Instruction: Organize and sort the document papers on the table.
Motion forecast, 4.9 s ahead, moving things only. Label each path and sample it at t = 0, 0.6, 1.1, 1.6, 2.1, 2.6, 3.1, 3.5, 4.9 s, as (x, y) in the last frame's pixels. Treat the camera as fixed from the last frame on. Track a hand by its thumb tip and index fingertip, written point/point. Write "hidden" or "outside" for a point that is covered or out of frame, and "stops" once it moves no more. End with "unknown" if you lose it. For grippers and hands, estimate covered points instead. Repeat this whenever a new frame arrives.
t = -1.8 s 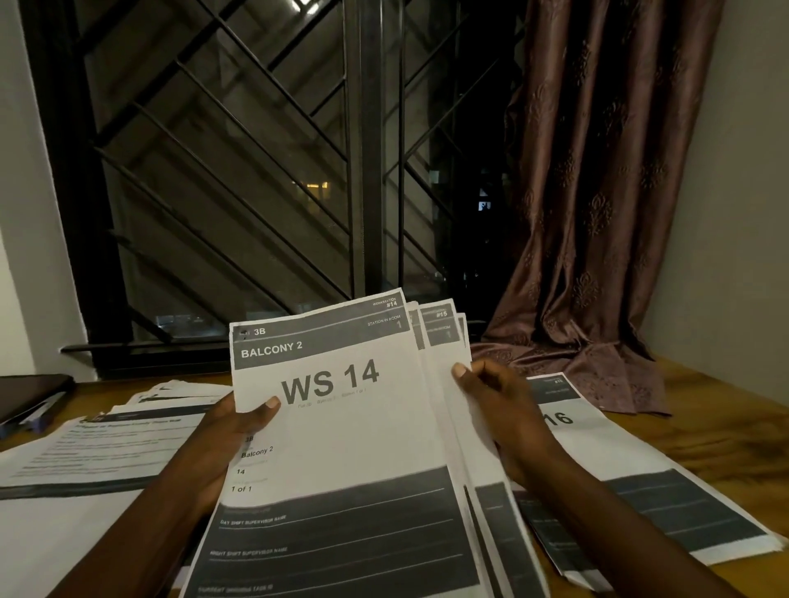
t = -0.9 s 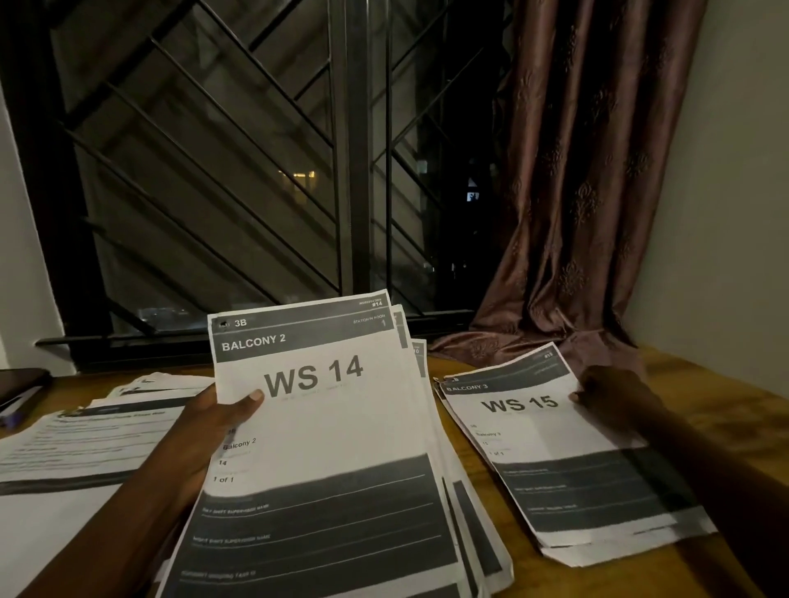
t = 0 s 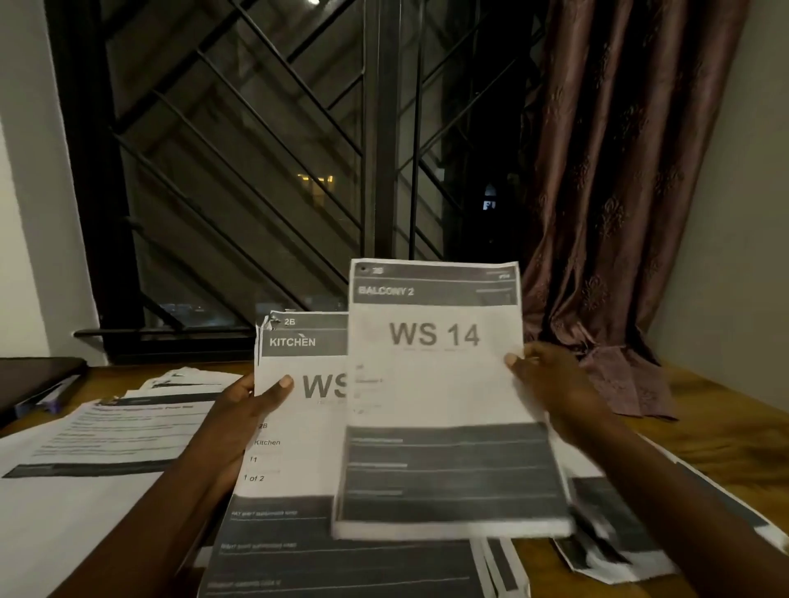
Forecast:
WS 14 Balcony sheet: (441, 395) (603, 469) (634, 477) (634, 477) (634, 477) (634, 477) (634, 477) hidden hidden
WS 11 Kitchen sheet: (308, 469) (344, 468) (341, 460) (337, 460) (332, 452) (336, 455) (330, 440) (335, 444) (328, 438)
WS 13 Balcony sheet: hidden hidden hidden hidden hidden (468, 430) (571, 365) (587, 465) hidden
left hand: (305, 374)/(301, 371) (289, 383)/(291, 378) (282, 381)/(287, 379) (286, 385)/(289, 380) (277, 385)/(280, 384) (282, 385)/(284, 385) (271, 378)/(272, 377) (274, 381)/(277, 380) (267, 387)/(270, 385)
right hand: (507, 354)/(506, 370) (630, 417)/(639, 421) (482, 365)/(478, 372) (423, 392)/(423, 376) (442, 363)/(448, 342) (459, 360)/(462, 377) (608, 300)/(602, 313) (597, 404)/(606, 409) (605, 385)/(610, 362)

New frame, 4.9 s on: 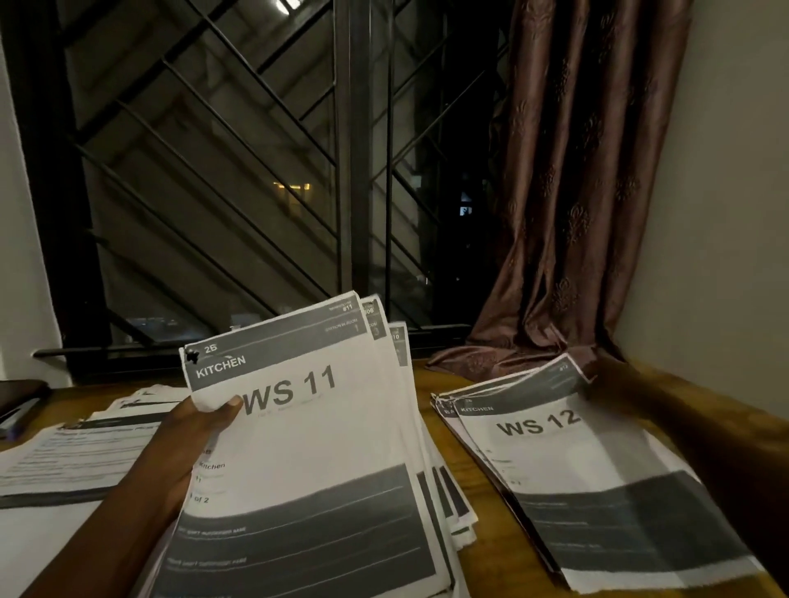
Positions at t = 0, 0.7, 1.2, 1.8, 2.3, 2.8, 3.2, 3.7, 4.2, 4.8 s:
WS 11 Kitchen sheet: (306, 450) (301, 465) (492, 347) (574, 475) (610, 465) (610, 465) hidden hidden hidden hidden
WS 08 Bedroom sheet: hidden hidden (312, 446) (311, 440) (318, 437) (331, 438) (451, 452) (557, 464) (581, 458) (581, 458)
WS 10 Bedroom sheet: hidden hidden hidden (399, 351) (430, 382) (572, 463) (614, 474) hidden hidden hidden
sheet 85, Wipe the Water Barrier Strip: hidden hidden hidden hidden hidden hidden (348, 475) (348, 475) (350, 459) (310, 461)
left hand: (242, 401)/(245, 398) (250, 391)/(250, 388) (237, 391)/(238, 377) (237, 391)/(241, 375) (237, 386)/(243, 371) (271, 392)/(277, 387) (380, 386)/(374, 376) (483, 414)/(463, 369) (304, 416)/(294, 387) (262, 454)/(263, 443)
right hand: (576, 383)/(581, 361) (367, 402)/(397, 373) (538, 318)/(547, 341) (581, 437)/(592, 404) (418, 399)/(408, 400) (579, 404)/(597, 383) (600, 373)/(605, 367) (569, 390)/(573, 380) (406, 392)/(416, 378) (375, 410)/(410, 408)

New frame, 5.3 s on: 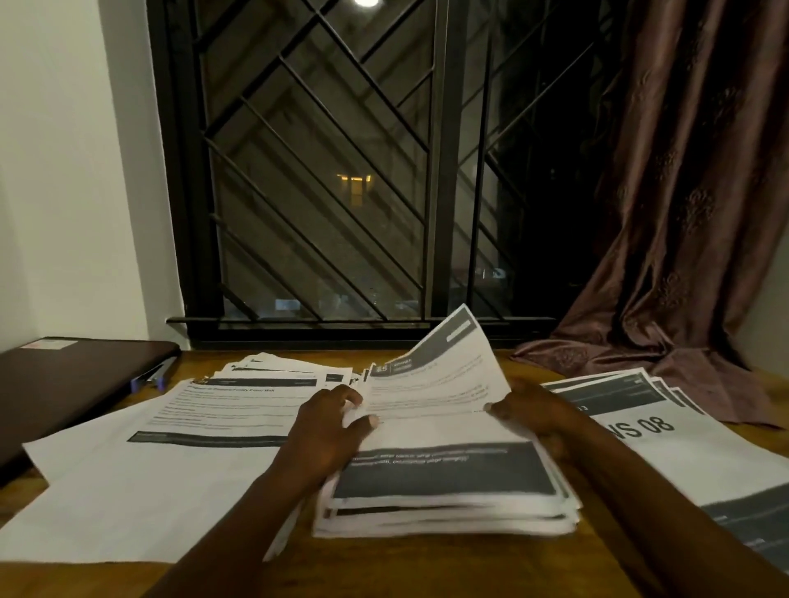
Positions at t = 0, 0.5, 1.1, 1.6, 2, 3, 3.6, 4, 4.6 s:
sheet 85, Wipe the Water Barrier Strip: (432, 425) (476, 389) (409, 293) (414, 324) (361, 397) (339, 404) (335, 398) (328, 389) (341, 402)
task sheet about household items: hidden hidden hidden hidden hidden (500, 453) (526, 540) (526, 540) hidden
task sheet about coffee table and snacks: hidden hidden hidden hidden hidden hidden (481, 382) (496, 397) (499, 470)
left hand: (374, 411)/(365, 398) (328, 425)/(348, 391) (348, 281)/(345, 253) (367, 314)/(359, 294) (312, 387)/(324, 365) (292, 389)/(299, 364) (292, 388)/(294, 362) (273, 382)/(278, 354) (305, 385)/(307, 362)
right hand: (481, 407)/(477, 398) (501, 371)/(504, 370) (493, 300)/(490, 270) (465, 328)/(469, 308) (428, 377)/(433, 369) (496, 421)/(522, 400) (499, 348)/(495, 351) (520, 361)/(525, 367) (440, 360)/(424, 372)

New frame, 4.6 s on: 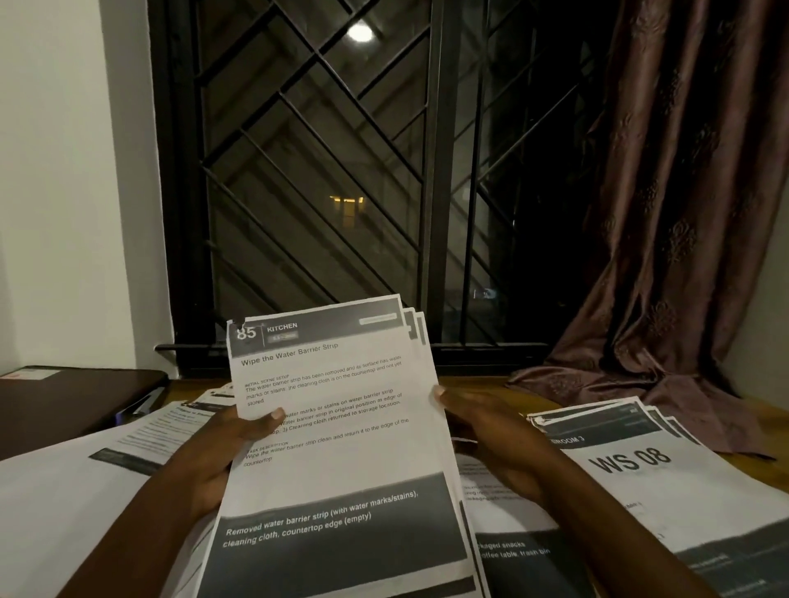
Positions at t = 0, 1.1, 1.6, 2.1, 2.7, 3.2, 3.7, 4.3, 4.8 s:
sheet 85, Wipe the Water Barrier Strip: (339, 444) (328, 433) (344, 450) (309, 434) (339, 440) (310, 432) (308, 431) (242, 462) hidden
task sheet about unarranged items: hidden (493, 489) (512, 514) (512, 514) hidden hidden hidden hidden hidden
sheet 930, Snack Storage Area: hidden hidden hidden (481, 425) (509, 533) stops
sheet 34, Store Cleaning Spray Bottle: hidden hidden hidden hidden hidden (478, 439) (507, 401) (348, 485) (328, 466)
left hand: (300, 423)/(301, 395) (273, 423)/(283, 394) (294, 442)/(299, 400) (252, 425)/(267, 397) (284, 441)/(295, 392) (254, 424)/(265, 397) (252, 419)/(261, 397) (268, 385)/(292, 402) (271, 415)/(283, 396)
right hand: (437, 395)/(422, 406) (485, 439)/(516, 419) (432, 414)/(445, 425) (514, 383)/(526, 399) (417, 426)/(405, 433) (497, 386)/(490, 392) (574, 353)/(573, 369) (415, 420)/(409, 413) (422, 418)/(411, 419)

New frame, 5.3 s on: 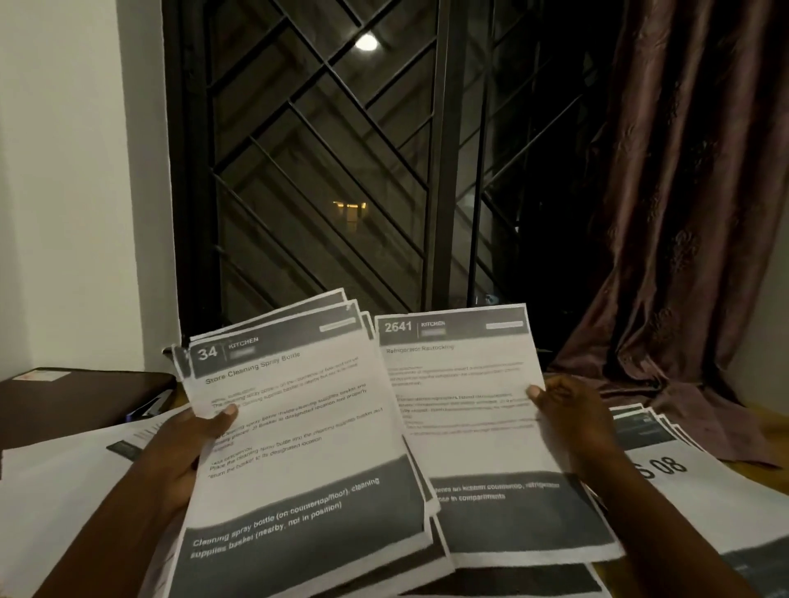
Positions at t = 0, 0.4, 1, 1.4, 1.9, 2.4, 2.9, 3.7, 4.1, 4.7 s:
sheet 85, Wipe the Water Barrier Strip: hidden hidden hidden hidden hidden hidden hidden (469, 427) (468, 433) (496, 489)
sheet 34, Store Cleaning Spray Bottle: (302, 450) (308, 446) (215, 552) (204, 551) hidden hidden hidden hidden hidden hidden
sheet 2641, Refrigerator Restocking: (481, 425) (487, 416) (349, 479) (337, 469) (351, 453) (318, 440) (341, 468) (318, 460) stops
sheet 1206, Living Room: hidden hidden hidden hidden (431, 391) (482, 429) (527, 582) (527, 582) (527, 582) hidden
left hand: (236, 415)/(246, 392) (248, 415)/(260, 396) (255, 387)/(287, 402) (270, 421)/(273, 401) (272, 421)/(285, 405) (235, 418)/(251, 400) (270, 420)/(282, 404) (255, 421)/(264, 403) (257, 418)/(268, 403) (257, 420)/(271, 404)
right hand: (522, 388)/(524, 401) (546, 378)/(550, 389) (421, 423)/(427, 431) (409, 419)/(422, 419) (439, 414)/(454, 429) (518, 396)/(517, 398) (426, 416)/(409, 431) (503, 406)/(500, 390) (497, 405)/(496, 393) (500, 448)/(516, 448)

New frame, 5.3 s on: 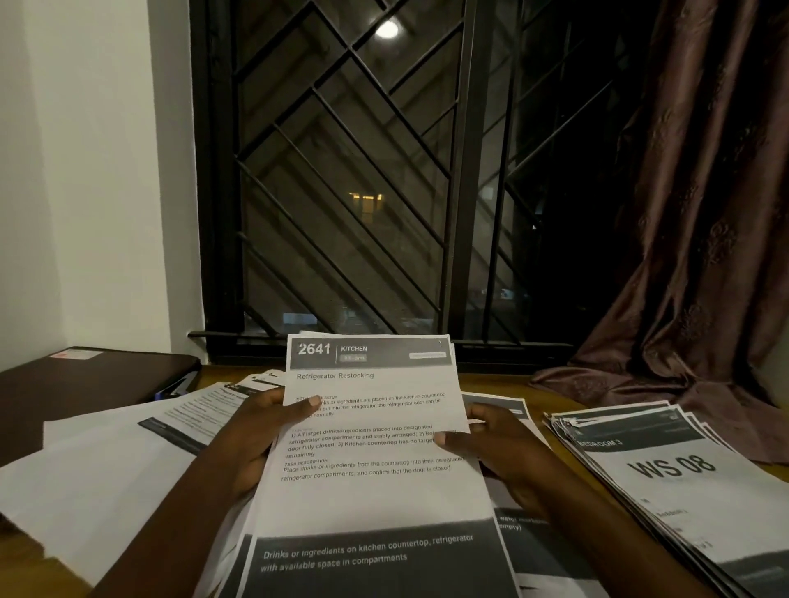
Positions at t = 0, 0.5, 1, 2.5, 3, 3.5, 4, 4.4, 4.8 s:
sheet 34, Store Cleaning Spray Bottle: hidden (336, 457) (345, 420) (513, 468) stops
sheet 2641, Refrigerator Restocking: (376, 469) (505, 425) (471, 473) hidden hidden hidden hidden hidden hidden
stack of white papers with thin dark bands: (154, 446) hidden hidden (168, 474) (175, 468) (193, 493) (198, 420) (163, 264) (169, 356)
left hand: (322, 409)/(326, 396) (293, 390)/(296, 395) (315, 374)/(314, 380) (156, 410)/(141, 372) (172, 437)/(143, 394) (196, 441)/(167, 381) (182, 332)/(181, 315) (165, 219)/(158, 187) (187, 315)/(193, 289)
right hand: (430, 436)/(433, 419) (552, 407)/(547, 411) (517, 447)/(533, 442) (310, 393)/(348, 381) (301, 393)/(329, 392) (331, 412)/(339, 386) (302, 399)/(295, 384) (297, 270)/(303, 238) (273, 332)/(291, 309)

